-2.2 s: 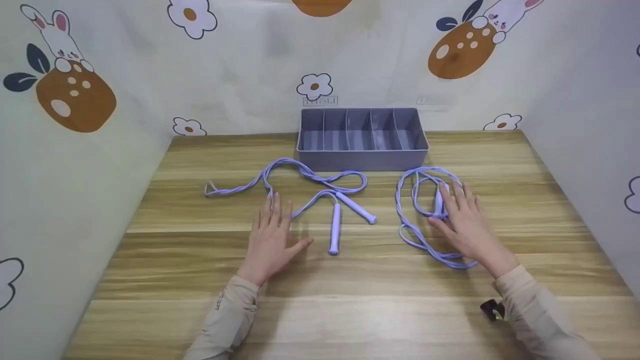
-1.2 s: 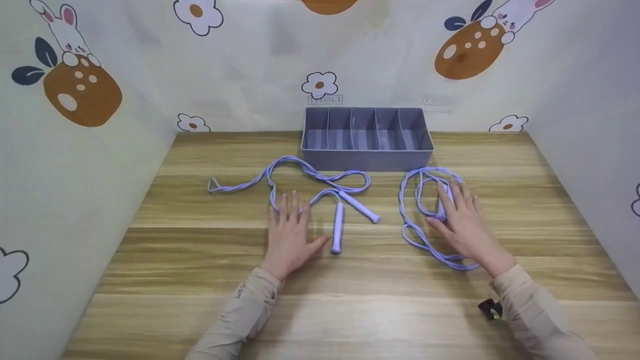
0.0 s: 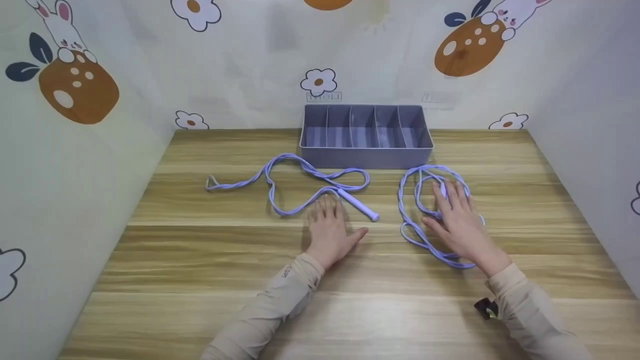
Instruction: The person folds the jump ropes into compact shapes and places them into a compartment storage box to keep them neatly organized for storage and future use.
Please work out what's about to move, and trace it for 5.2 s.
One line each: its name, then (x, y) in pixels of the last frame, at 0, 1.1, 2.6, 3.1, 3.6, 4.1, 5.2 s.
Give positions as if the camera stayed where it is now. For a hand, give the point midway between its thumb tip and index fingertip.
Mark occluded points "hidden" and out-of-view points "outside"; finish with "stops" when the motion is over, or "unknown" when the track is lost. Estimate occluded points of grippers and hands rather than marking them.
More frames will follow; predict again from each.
lavender jump rope: (307, 174) (307, 174) (306, 174) (307, 173) (307, 172) (307, 171) (304, 195)
left hand: (348, 216) (353, 207) (349, 233) (339, 228) (322, 224) (311, 225) (285, 224)

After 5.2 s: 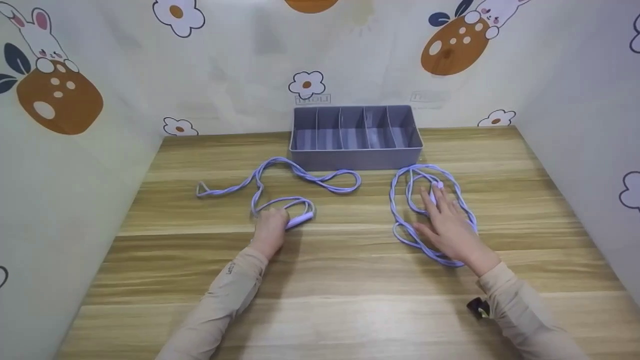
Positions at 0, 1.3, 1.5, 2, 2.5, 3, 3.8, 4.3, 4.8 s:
lavender jump rope: (295, 199) (303, 209) (311, 212) (326, 215) (342, 217) (345, 211) (351, 203) stops
left hand: (277, 228) (296, 233) (306, 233) (329, 232) (344, 227) (348, 218) (353, 214) (352, 220) (352, 219)

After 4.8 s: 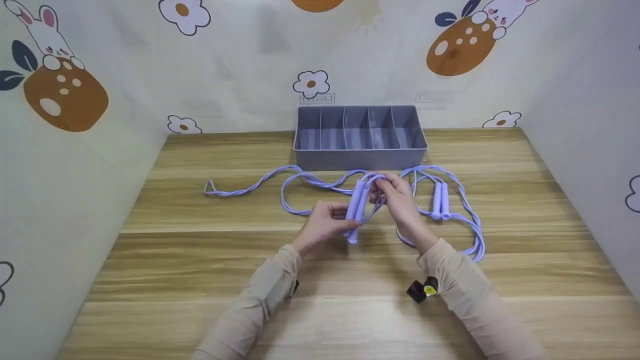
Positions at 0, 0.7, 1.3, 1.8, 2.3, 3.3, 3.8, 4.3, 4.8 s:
lavender jump rope: (356, 204) (345, 187) (326, 176) (324, 176) (328, 180) (339, 204) (343, 203) (346, 205) (348, 201)
left hand: (355, 220) (346, 200) (327, 180) (324, 178) (328, 185) (323, 210) (324, 201) (326, 198) (331, 196)
right hand: (369, 183) (360, 182) (356, 182) (358, 188) (347, 199) (338, 208) (338, 199) (335, 195) (339, 186)

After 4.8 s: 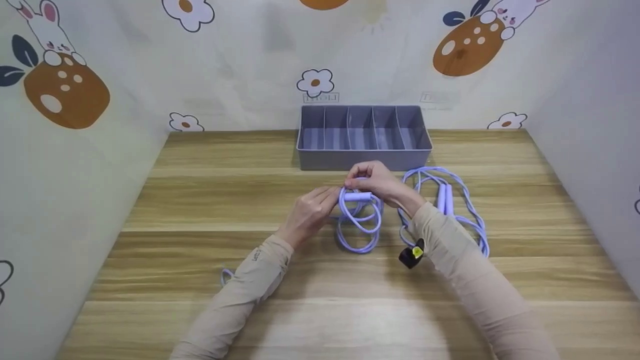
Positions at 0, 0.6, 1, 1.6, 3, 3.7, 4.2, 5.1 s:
lavender jump rope: (352, 202) (352, 200) (352, 200) (335, 175) (314, 145) (331, 159) (338, 166) (354, 184)
left hand: (335, 197) (334, 192) (332, 192) (312, 170) (286, 145) (301, 160) (311, 163) (327, 173)
right hand: (343, 187) (338, 185) (339, 186) (351, 175) (359, 182) (344, 181) (339, 183) (347, 174)

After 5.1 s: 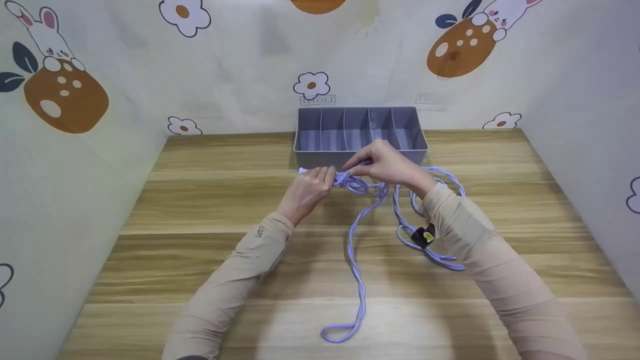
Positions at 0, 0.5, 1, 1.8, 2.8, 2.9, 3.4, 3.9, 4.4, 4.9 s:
lavender jump rope: (350, 185) (353, 192) (353, 192) (344, 187) (337, 169) (334, 167) (322, 149) (313, 140) (312, 148) (313, 147)
left hand: (324, 174) (333, 182) (332, 188) (328, 185) (319, 163) (316, 162) (298, 147) (286, 133) (287, 143) (289, 145)
right hand: (343, 174) (343, 176) (343, 173) (344, 174) (346, 161) (349, 159) (347, 162) (339, 167) (336, 179) (339, 190)

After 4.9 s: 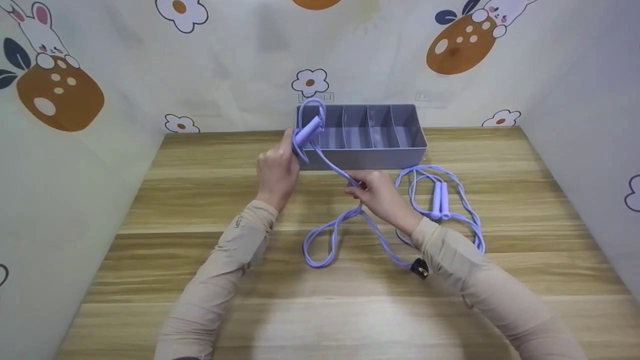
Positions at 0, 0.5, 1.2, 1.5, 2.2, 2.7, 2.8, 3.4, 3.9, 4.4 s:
lavender jump rope: (312, 144) (305, 139) (309, 147) (318, 155) (350, 187) (358, 199) (357, 200) (367, 209) (362, 219) (362, 220)
left hand: (287, 143) (279, 138) (284, 144) (298, 153) (328, 180) (331, 190) (329, 190) (342, 200) (341, 210) (344, 210)
right hand: (338, 188) (343, 189) (344, 195) (343, 195) (350, 184) (356, 180) (355, 183) (351, 180) (355, 189) (349, 192)

